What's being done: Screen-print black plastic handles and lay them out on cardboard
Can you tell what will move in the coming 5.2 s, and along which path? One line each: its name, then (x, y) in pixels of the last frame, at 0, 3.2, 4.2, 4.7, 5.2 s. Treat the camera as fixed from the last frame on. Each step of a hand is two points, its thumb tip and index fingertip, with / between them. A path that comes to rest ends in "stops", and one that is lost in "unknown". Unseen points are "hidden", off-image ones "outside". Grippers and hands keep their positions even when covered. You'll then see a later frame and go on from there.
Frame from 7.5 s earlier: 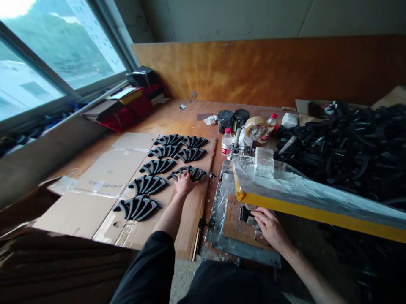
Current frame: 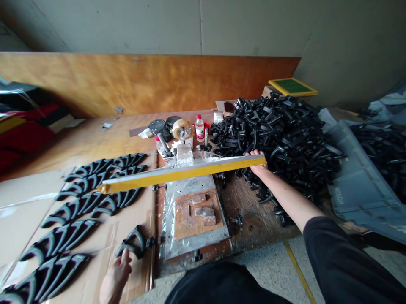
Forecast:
yellow-edged screen-printing frame: (185, 169) (199, 165) (189, 168) (189, 168) (195, 205)
black plastic handle: hidden (197, 207) (147, 240) (104, 268) (104, 268)
black plastic handle: hidden hidden (274, 152) (197, 207) hidden
right hand: (249, 159)/(246, 156) (208, 195)/(213, 194) (271, 155)/(274, 152) (196, 210)/(197, 207) (227, 174)/(224, 174)

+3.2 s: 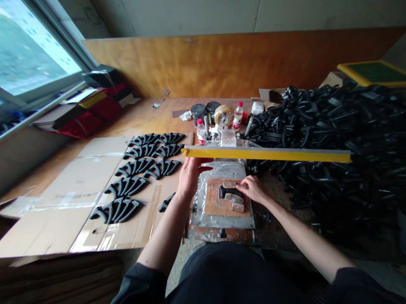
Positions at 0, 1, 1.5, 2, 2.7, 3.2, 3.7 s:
yellow-edged screen-printing frame: (254, 151) (252, 152) (252, 152) (242, 189) (234, 193) (235, 194) (254, 149)
ink-stained squeegee: (228, 139) (228, 139) (228, 139) (228, 139) (234, 198) (229, 176) (229, 136)
black plastic handle: (231, 192) (190, 205) (162, 215) stops
black plastic handle: hidden (331, 156) (228, 192) hidden hidden hidden (231, 192)
right hand: (240, 184)/(245, 185) (326, 159)/(330, 156) (227, 194)/(228, 192) (266, 168)/(261, 168) (237, 201)/(235, 204) (227, 184)/(221, 177) (249, 175)/(251, 176)

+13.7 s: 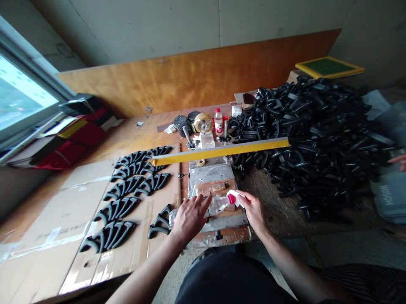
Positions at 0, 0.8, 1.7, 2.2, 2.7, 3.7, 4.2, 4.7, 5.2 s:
clear bottle with red cap: (206, 208) (202, 207) (165, 186) (178, 148) stops
small white cloth: (236, 198) (235, 197) (228, 193) (237, 200) (232, 192) (200, 211) (197, 208) (197, 208) (201, 197)
black plastic handle: (205, 209) (205, 209) (205, 209) (205, 209) (205, 209) (195, 221) (195, 219) (195, 219) (194, 215)
left hand: (203, 215)/(211, 196) (202, 212)/(210, 195) (171, 187)/(168, 177) (184, 150)/(177, 145) (192, 189)/(189, 195) (197, 225)/(197, 225) stops
right hand: (238, 195)/(235, 191) (239, 194)/(235, 190) (231, 191)/(230, 188) (236, 193)/(237, 194) (233, 192)/(234, 190) (210, 215)/(196, 214) (208, 213)/(195, 212) (206, 208)/(194, 206) (209, 204)/(199, 200)

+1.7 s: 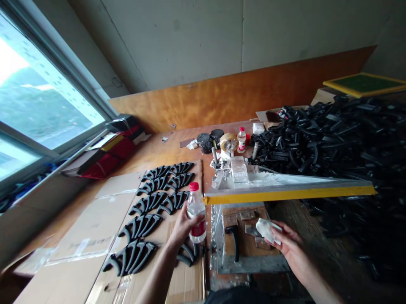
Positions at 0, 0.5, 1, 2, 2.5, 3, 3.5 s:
clear bottle with red cap: (196, 213) (203, 167) stops
small white cloth: (268, 231) (276, 238) (268, 227) (229, 244) (226, 240) (225, 240) (230, 227)
black plastic handle: (235, 240) (235, 240) (235, 240) (224, 257) (224, 254) (224, 254) (224, 249)
left hand: (202, 215)/(196, 200) (209, 169)/(202, 163) (219, 216)/(216, 222) (226, 263)/(226, 263) stops
right hand: (273, 229)/(269, 223) (276, 230)/(274, 229) (271, 227)/(269, 223) (241, 252)/(225, 249) (238, 248)/(224, 245) (236, 241)/(222, 237) (240, 237)/(228, 231)

